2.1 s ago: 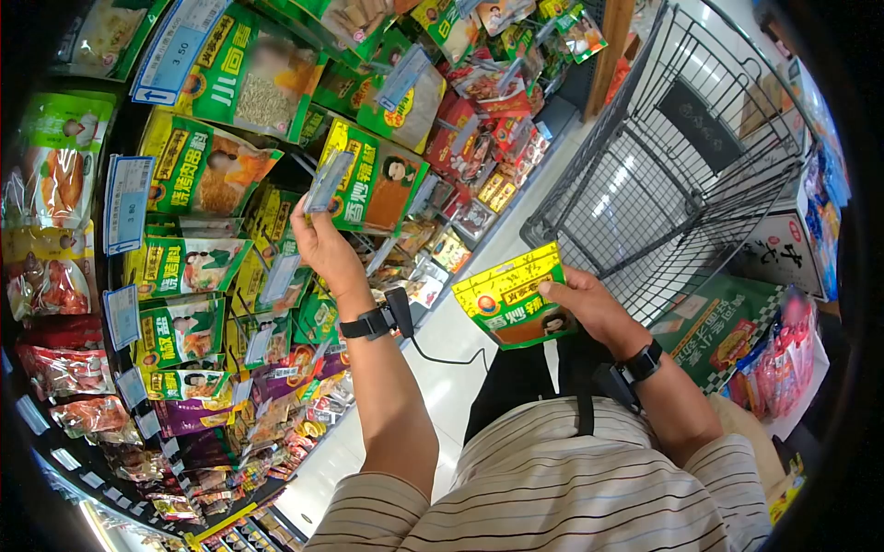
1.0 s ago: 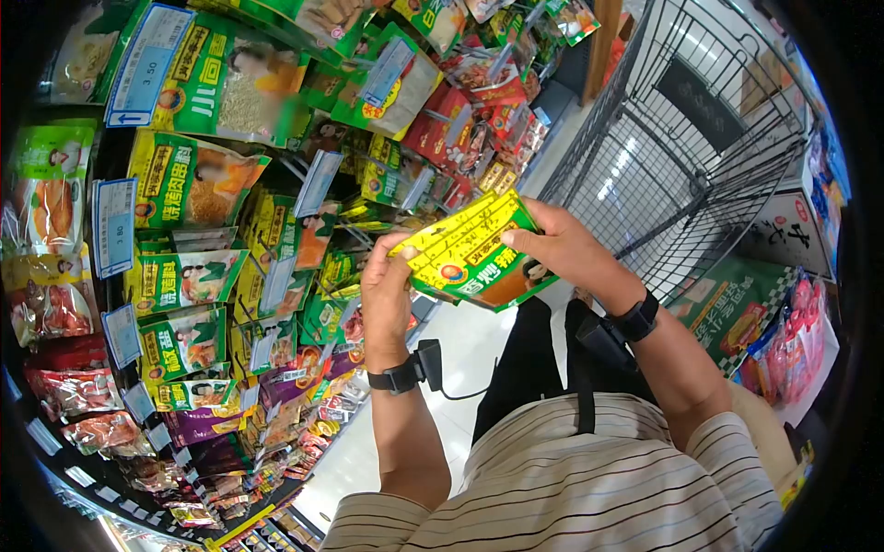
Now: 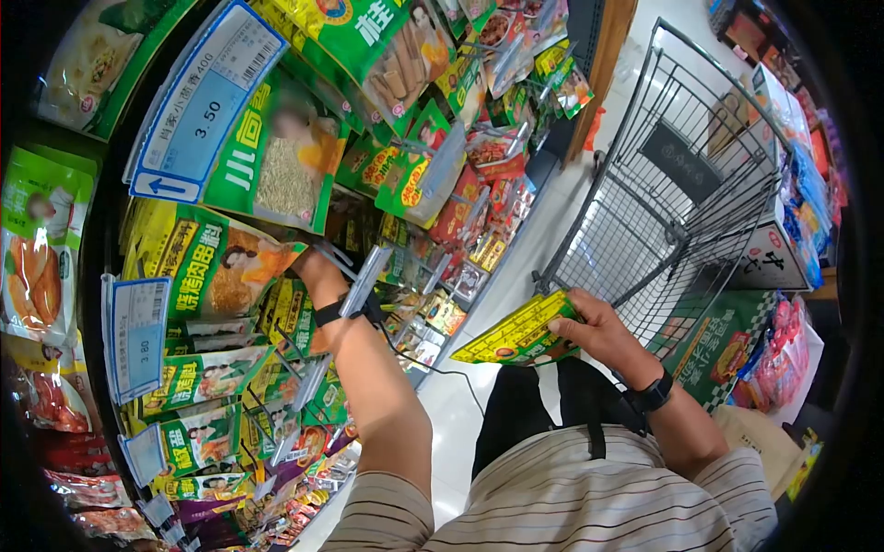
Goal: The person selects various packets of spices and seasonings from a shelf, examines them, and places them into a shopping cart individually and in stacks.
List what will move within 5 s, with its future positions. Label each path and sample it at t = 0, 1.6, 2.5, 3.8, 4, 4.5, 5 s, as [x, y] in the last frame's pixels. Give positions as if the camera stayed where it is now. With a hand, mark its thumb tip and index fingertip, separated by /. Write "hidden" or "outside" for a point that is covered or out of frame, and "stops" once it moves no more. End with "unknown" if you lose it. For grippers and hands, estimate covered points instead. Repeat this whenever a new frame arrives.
stack of green and yellow chili powder packets: [522, 333] [509, 338] [518, 338] [547, 367] [550, 372] [552, 381] [550, 375]
left hand: [303, 224]/[288, 216] [296, 229]/[287, 215] [312, 233]/[294, 221] [317, 239]/[311, 241] [316, 245]/[317, 249] [317, 246]/[319, 237] [358, 281]/[322, 264]
right hand: [555, 325]/[547, 316] [539, 332]/[533, 322] [549, 333]/[542, 324] [580, 355]/[567, 343] [583, 361]/[570, 348] [584, 368]/[575, 361] [581, 362]/[570, 353]

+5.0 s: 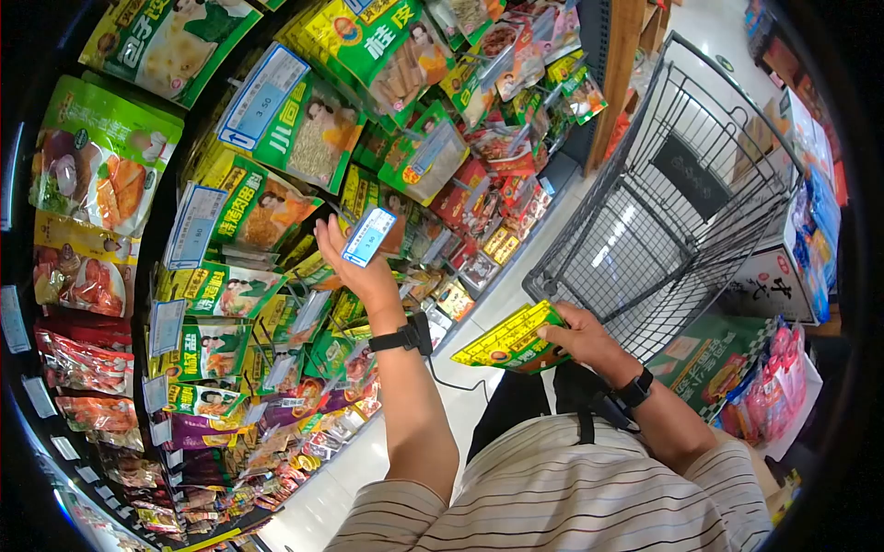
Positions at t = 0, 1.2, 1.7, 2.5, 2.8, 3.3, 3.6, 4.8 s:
stack of green and yellow chili powder packets: [514, 341] [513, 336] [506, 331] [495, 326] [493, 323] [491, 324] [487, 310] [612, 284]
green and yellow chili powder packet: [376, 210] [373, 214] [373, 214] [370, 221] [364, 217] [400, 239] [429, 259] [625, 263]
left hand: [360, 235]/[333, 217] [366, 259]/[344, 252] [363, 262]/[352, 254] [372, 255]/[357, 248] [356, 236]/[345, 225] [359, 251]/[362, 238] [390, 265]/[397, 251] [626, 273]/[621, 263]
right hand: [542, 332]/[536, 325] [528, 330]/[521, 322] [509, 325]/[504, 317] [490, 322]/[487, 309] [486, 321]/[483, 308] [483, 321]/[484, 311] [481, 314]/[481, 298] [653, 272]/[646, 261]

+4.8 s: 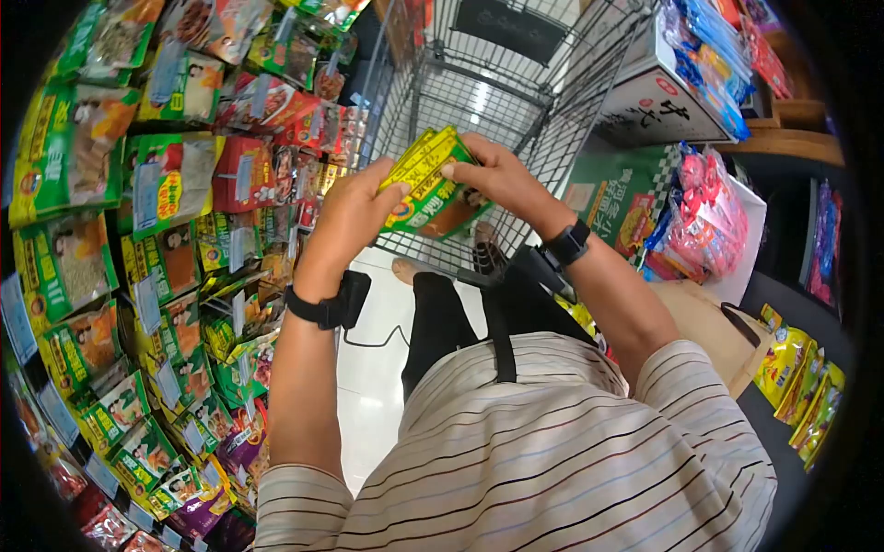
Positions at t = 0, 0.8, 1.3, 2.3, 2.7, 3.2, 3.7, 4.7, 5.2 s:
stack of green and yellow chili powder packets: [434, 186] [458, 192] [458, 208] [466, 192] [467, 200] stops
left hand: [406, 190]/[401, 178] [470, 191]/[471, 190] [470, 223]/[469, 224] [482, 252]/[471, 232] [490, 224]/[473, 219] [427, 224]/[414, 214] [289, 295]/[291, 286] [204, 322]/[205, 300] [98, 372]/[79, 351]
right hand: [449, 168]/[440, 155] [549, 172]/[538, 161] [546, 172]/[536, 165] [541, 175]/[529, 169] [547, 172]/[536, 168] [503, 164]/[490, 165] [453, 197]/[446, 199] [357, 243]/[355, 241] [354, 248]/[350, 247]

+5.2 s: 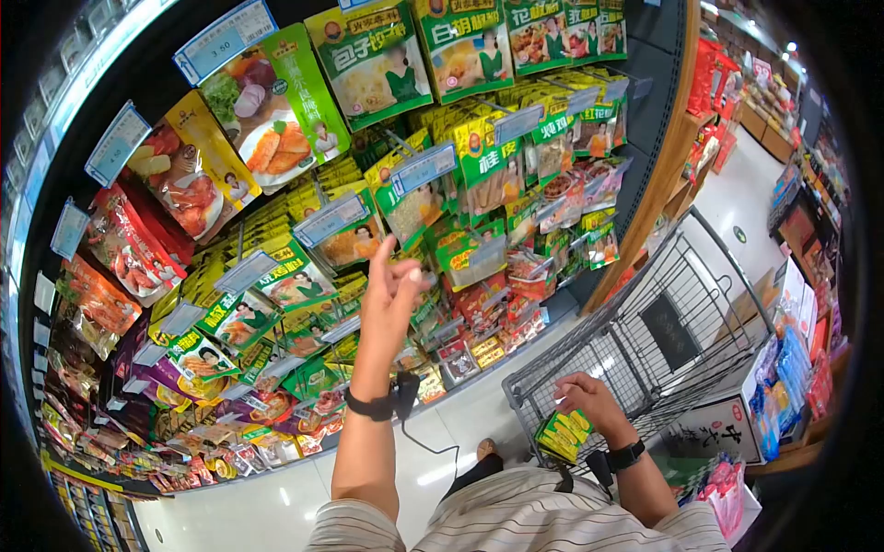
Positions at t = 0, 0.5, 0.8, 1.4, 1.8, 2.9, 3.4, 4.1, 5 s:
green and yellow fennel seed packet: [409, 193] [409, 193] [413, 188] [416, 194] [413, 192] [414, 211] [446, 231] [508, 297] [543, 325]
left hand: [414, 273]/[393, 241] [401, 205]/[362, 180] [387, 190]/[350, 171] [393, 192]/[378, 181] [401, 195]/[382, 191] [384, 198]/[372, 201] [405, 218]/[414, 228] [486, 278]/[494, 277] [412, 191]/[405, 187]
right hand: [566, 387]/[558, 387] [586, 393]/[578, 391] [583, 391]/[574, 390] [578, 396]/[570, 395] [579, 400]/[571, 399] [578, 402]/[569, 402] [577, 396]/[568, 396] [570, 325]/[550, 312] [585, 329]/[569, 332]

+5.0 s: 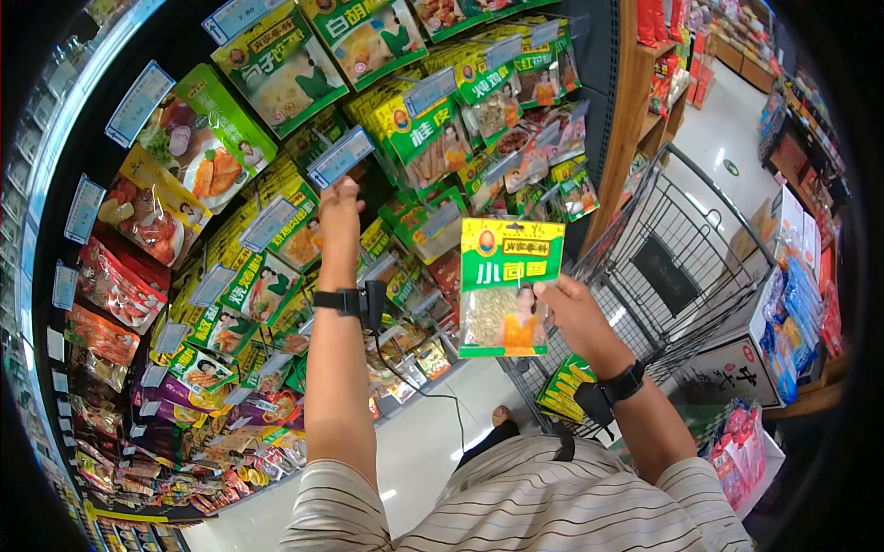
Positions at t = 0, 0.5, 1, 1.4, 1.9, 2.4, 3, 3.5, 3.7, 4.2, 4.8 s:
green and yellow fennel seed packet: [507, 287] [515, 300] [515, 306] [516, 309] [518, 313] [519, 317] [513, 322] [520, 330] [523, 333] [530, 345] [524, 349]
left hand: [348, 179]/[346, 176] [329, 145]/[315, 136] [315, 141]/[307, 132] [312, 139]/[304, 130] [309, 132]/[301, 123] [306, 127]/[297, 117] [316, 131]/[309, 127] [325, 143]/[319, 141] [323, 140]/[318, 140] [310, 139]/[315, 142] [330, 156]/[320, 143]
right hand: [540, 285]/[526, 291] [545, 300]/[532, 301] [542, 305]/[531, 308] [543, 310]/[534, 313] [545, 315]/[536, 316] [545, 318]/[537, 320] [541, 322]/[531, 321] [547, 329]/[537, 328] [551, 332]/[541, 332] [557, 341]/[544, 343] [551, 346]/[540, 348]

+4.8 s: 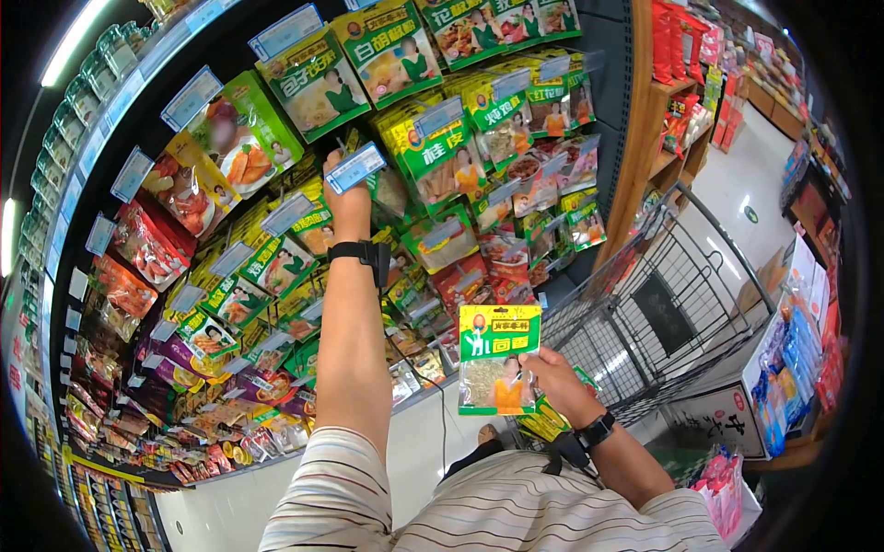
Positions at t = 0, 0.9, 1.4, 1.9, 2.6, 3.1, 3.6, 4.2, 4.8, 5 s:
green and yellow fennel seed packet: [499, 359] [477, 345] [477, 345] [468, 349] [449, 294] [424, 263] [422, 263] [425, 258] [428, 261] [435, 273]
green and yellow fennel seed packet: [383, 186] [372, 188] [372, 188] [372, 188] [369, 185] [366, 181] [374, 205] [369, 223] [382, 263] [405, 276]
green and yellow barbecue seasoning packet: hidden [308, 221] [316, 218] [307, 202] stops
left hand: [350, 163]/[342, 151] [331, 231]/[323, 207] [326, 222]/[314, 199] [333, 198]/[321, 184] [360, 194]/[330, 178] [360, 186]/[330, 177] [344, 189]/[337, 187] [340, 199]/[349, 209] [376, 229]/[388, 215] [391, 238]/[403, 221]
right hand: [524, 359]/[514, 360] [500, 342]/[491, 344] [500, 345]/[493, 345] [493, 349]/[485, 352] [476, 290]/[468, 291] [449, 257]/[441, 259] [447, 258]/[438, 258] [451, 243]/[441, 244] [453, 242]/[452, 240] [459, 243]/[465, 234]

